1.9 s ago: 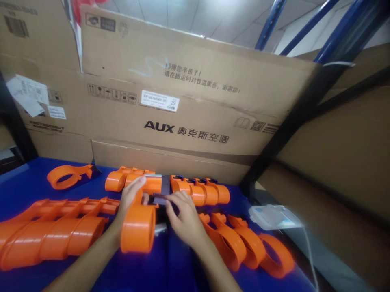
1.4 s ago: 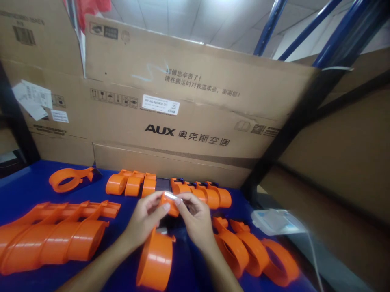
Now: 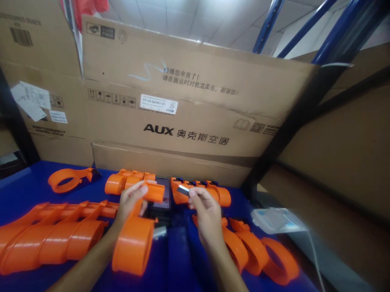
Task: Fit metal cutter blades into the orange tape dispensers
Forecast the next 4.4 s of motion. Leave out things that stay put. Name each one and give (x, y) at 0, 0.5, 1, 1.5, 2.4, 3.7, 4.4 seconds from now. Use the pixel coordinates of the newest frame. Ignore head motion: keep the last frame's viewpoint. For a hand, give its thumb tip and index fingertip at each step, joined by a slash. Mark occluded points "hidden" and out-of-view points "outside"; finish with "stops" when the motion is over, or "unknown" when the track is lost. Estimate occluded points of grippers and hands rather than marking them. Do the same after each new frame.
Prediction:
orange tape dispenser: (135, 234) (140, 228) (145, 222) (150, 226) (104, 238) (102, 230) (102, 230)
orange tape dispenser: (69, 179) (69, 179) (69, 179) (69, 179) (69, 179) (141, 191) (168, 232)
metal cutter blade: (185, 190) (155, 232) hidden hidden (156, 238) (156, 238) hidden
metal cutter blade: hidden hidden hidden hidden hidden (178, 168) (173, 183)
black plastic roller piece: hidden hidden hidden hidden hidden (173, 172) (173, 190)
blue plastic side cover: (96, 174) (96, 174) (96, 174) (96, 174) (96, 174) (178, 180) hidden
right hand: (190, 191)/(188, 192) (162, 226)/(158, 231) (158, 249)/(160, 199) (152, 258)/(157, 201) (181, 222)/(164, 205) (177, 199)/(176, 182) (175, 199)/(172, 197)

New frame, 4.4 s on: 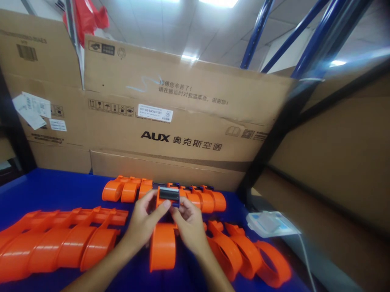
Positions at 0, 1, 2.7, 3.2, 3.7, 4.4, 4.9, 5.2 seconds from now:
orange tape dispenser: (163, 237) (156, 245) hidden hidden (143, 248) (155, 252) (154, 251) (151, 252)
metal cutter blade: (169, 188) (161, 194) hidden hidden (160, 193) (160, 201) stops
black plastic roller piece: (169, 195) (161, 199) hidden hidden (160, 198) (159, 207) (158, 206) (161, 205)
blue plastic side cover: hidden hidden hidden hidden (169, 200) (170, 209) (170, 208) (168, 206)
left hand: (169, 200)/(170, 193) (160, 201)/(162, 202) unknown
right hand: (170, 204)/(168, 202) (170, 213)/(177, 227) (165, 254)/(162, 263) (163, 245)/(159, 251) (169, 214)/(168, 200) (171, 219)/(170, 196) (170, 219)/(169, 194) (167, 216)/(166, 195)

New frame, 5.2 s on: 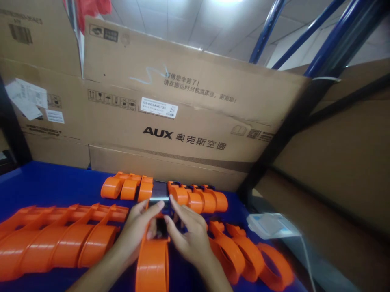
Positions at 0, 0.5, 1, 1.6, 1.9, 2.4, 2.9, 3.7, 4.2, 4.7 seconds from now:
orange tape dispenser: (153, 254) (162, 255) (158, 254) (160, 254) (160, 256) (151, 251) (152, 254) (147, 249) (141, 246) (143, 248)
metal cutter blade: (160, 199) (158, 200) (158, 199) (165, 200) (165, 201) (158, 194) (160, 196) (157, 194) (152, 191) (153, 192)
black plastic roller piece: (163, 204) (157, 206) (157, 204) (163, 206) (164, 207) (158, 200) (161, 202) (171, 202) (163, 217) (159, 219)
blue plastic side cover: (170, 206) (170, 207) (169, 206) (175, 209) (176, 210) (190, 203) (186, 218) hidden hidden hidden
left hand: (163, 201)/(161, 210) (168, 201)/(168, 202) (167, 205)/(165, 206) (168, 207)/(167, 206) (169, 207)/(168, 207) (160, 199)/(157, 206) (163, 203)/(159, 210) (158, 197)/(156, 206) (150, 191)/(149, 213) (154, 193)/(151, 214)
right hand: (169, 217)/(169, 194) (173, 219)/(169, 196) (172, 217)/(168, 198) (176, 214)/(174, 201) (177, 217)/(174, 205) (189, 201)/(185, 201) (188, 214)/(182, 215) (180, 207)/(176, 196) (166, 220)/(163, 215) (169, 216)/(165, 213)

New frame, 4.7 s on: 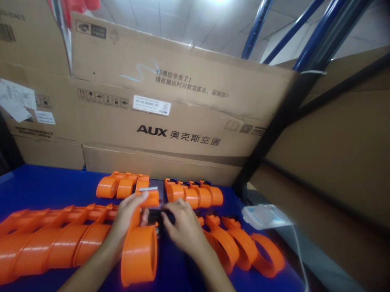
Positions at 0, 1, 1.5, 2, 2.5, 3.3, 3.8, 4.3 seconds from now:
orange tape dispenser: (140, 244) (159, 249) (149, 245) (143, 239) (136, 232) (169, 203) (114, 193) (82, 186)
metal cutter blade: (149, 189) (168, 195) (175, 195) (157, 221) hidden hidden (157, 232) (157, 232)
left hand: (149, 190)/(147, 211) (166, 207)/(164, 193) (156, 200)/(155, 188) unknown
right hand: (165, 212)/(161, 210) (174, 198)/(174, 198) (184, 195)/(183, 198) (167, 216)/(165, 220) (164, 213)/(158, 211) (175, 209)/(174, 183) (186, 195)/(187, 181) (180, 201)/(182, 184)

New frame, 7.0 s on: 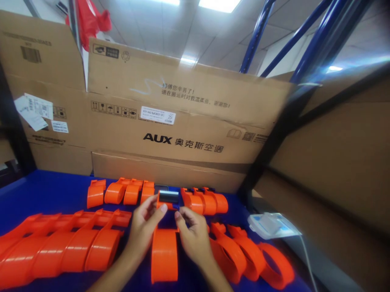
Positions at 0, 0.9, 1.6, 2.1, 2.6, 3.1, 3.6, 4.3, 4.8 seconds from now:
orange tape dispenser: (164, 245) (164, 244) (148, 238) (136, 234) (147, 241) (162, 252) (162, 255) (159, 252) (166, 255)
blue plastic side cover: (179, 199) (177, 199) (160, 192) (148, 186) (166, 195) (177, 206) (177, 208) (169, 203) (174, 207)
small blue plastic clip: (172, 208) (174, 208) (165, 213) (184, 224) hidden hidden hidden hidden hidden
right hand: (176, 210)/(180, 224) (176, 211)/(180, 227) (172, 213)/(169, 215) (184, 223)/(181, 221) (180, 219)/(176, 219) (177, 216)/(178, 195) (177, 219)/(176, 202) (173, 215)/(169, 199) (176, 217)/(173, 200)

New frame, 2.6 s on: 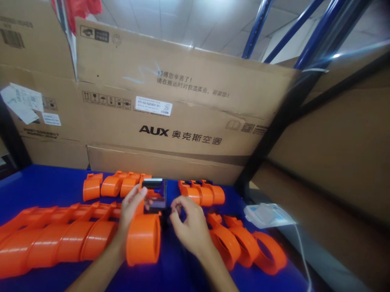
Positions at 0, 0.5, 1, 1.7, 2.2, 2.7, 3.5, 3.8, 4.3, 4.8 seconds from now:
orange tape dispenser: (143, 231) (157, 242) (158, 245) (155, 242) (162, 244) (159, 247) (160, 246) (160, 246) (149, 241) (152, 240)
blue plastic side cover: (162, 187) (173, 197) (174, 199) (165, 195) (171, 199) (170, 200) (174, 202) (174, 203) (189, 200) (183, 211)
left hand: (147, 187)/(148, 191) (164, 199)/(163, 198) (166, 200)/(166, 202) (157, 192)/(157, 199) (165, 198)/(164, 198) (166, 198)/(161, 200) (168, 201)/(168, 201) (168, 200)/(168, 202) (152, 190)/(153, 200) (156, 193)/(153, 201)
right hand: (176, 210)/(173, 210) (173, 208)/(174, 187) (173, 210)/(172, 194) (169, 206)/(165, 191) (172, 208)/(169, 192) (172, 210)/(168, 195) (175, 210)/(172, 198) (175, 210)/(171, 197) (191, 199)/(187, 197) (187, 210)/(183, 210)

